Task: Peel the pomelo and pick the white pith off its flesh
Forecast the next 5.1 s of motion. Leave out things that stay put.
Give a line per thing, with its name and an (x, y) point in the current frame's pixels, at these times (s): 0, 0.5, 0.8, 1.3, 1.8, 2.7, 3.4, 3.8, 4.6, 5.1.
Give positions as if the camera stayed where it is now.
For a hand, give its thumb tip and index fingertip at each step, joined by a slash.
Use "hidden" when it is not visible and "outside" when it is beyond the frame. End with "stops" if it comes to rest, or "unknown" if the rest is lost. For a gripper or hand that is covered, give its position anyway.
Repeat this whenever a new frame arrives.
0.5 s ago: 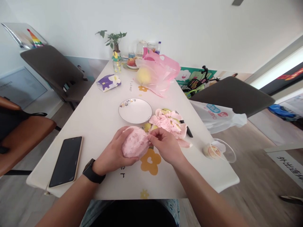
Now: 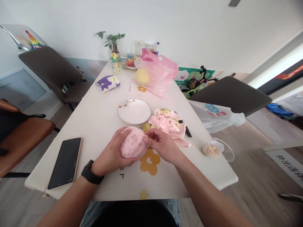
right hand: (146, 137)/(147, 135) (153, 131)/(155, 136) (163, 127)/(159, 129) (143, 145)/(144, 140) (147, 143)/(147, 141) (146, 141)/(147, 141) (148, 139)/(149, 138) (152, 129)/(152, 131) (143, 137)/(144, 137) (145, 136)/(144, 137)

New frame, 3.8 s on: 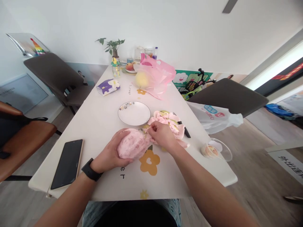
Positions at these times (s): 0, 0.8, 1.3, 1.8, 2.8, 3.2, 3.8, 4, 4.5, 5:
peeled pink pomelo: (132, 144) (132, 145) (132, 145) (132, 144) (132, 145) (130, 146) (128, 142) (126, 142) (127, 143) (128, 145)
right hand: (151, 130)/(151, 131) (142, 137)/(143, 137) (145, 136)/(143, 137) (146, 139)/(145, 138) (150, 135)/(151, 135) (161, 127)/(154, 121) (132, 155)/(135, 136) (135, 152)/(135, 134) (139, 146)/(138, 137) (140, 146)/(141, 144)

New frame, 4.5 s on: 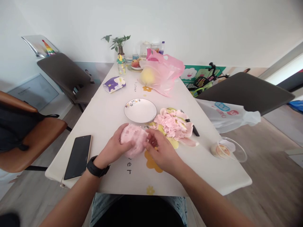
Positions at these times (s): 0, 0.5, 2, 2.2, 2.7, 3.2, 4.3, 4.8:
peeled pink pomelo: (134, 140) (135, 142) (139, 145) (139, 145) (139, 145) (136, 142) (144, 145) (143, 143)
left hand: (133, 141)/(128, 124) (135, 149)/(130, 128) (139, 154)/(137, 131) (139, 154)/(137, 131) (138, 152)/(136, 131) (136, 149)/(131, 129) (145, 153)/(137, 131) (143, 151)/(136, 129)
right hand: (145, 143)/(144, 134) (147, 143)/(148, 141) (153, 149)/(152, 146) (153, 149)/(154, 150) (151, 151)/(153, 151) (150, 146)/(150, 144) (155, 153)/(156, 147) (154, 149)/(156, 147)

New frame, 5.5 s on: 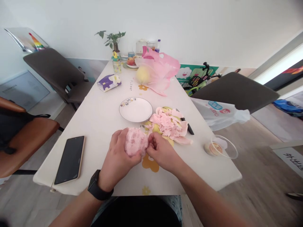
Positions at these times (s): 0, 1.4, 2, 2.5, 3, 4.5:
left hand: (137, 150)/(129, 129) (132, 145)/(121, 127) (137, 149)/(128, 128) (136, 148)/(127, 128) (135, 147)/(126, 127) (132, 143)/(123, 126)
right hand: (148, 147)/(150, 144) (153, 135)/(149, 136) (148, 143)/(149, 144) (147, 143)/(148, 143) (150, 141)/(148, 142) (143, 150)/(140, 151)

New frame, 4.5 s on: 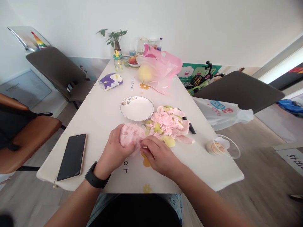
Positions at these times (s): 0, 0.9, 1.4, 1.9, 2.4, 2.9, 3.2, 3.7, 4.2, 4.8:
left hand: (133, 142)/(125, 125) (132, 140)/(125, 124) (133, 139)/(127, 124) (132, 137)/(127, 124) (134, 139)/(125, 124) (134, 138)/(127, 123) (133, 137)/(126, 123) (132, 136)/(127, 124) stops
right hand: (144, 148)/(141, 149) (142, 148)/(142, 146) (141, 147)/(143, 148) (141, 147)/(143, 146) (141, 148)/(144, 148) (140, 148)/(144, 151) (139, 148)/(142, 148) (144, 145)/(141, 146) (166, 134)/(161, 134) (169, 124)/(165, 123)

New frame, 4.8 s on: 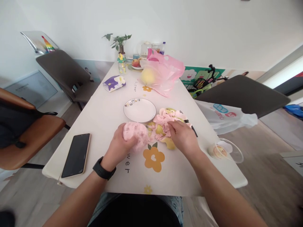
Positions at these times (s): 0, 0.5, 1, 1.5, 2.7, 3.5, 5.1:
right hand: (171, 126)/(167, 125) (177, 123)/(176, 127) (147, 149)/(146, 142) (145, 148)/(144, 145) (140, 150)/(143, 151) (142, 151)/(142, 152) (143, 148)/(144, 138)

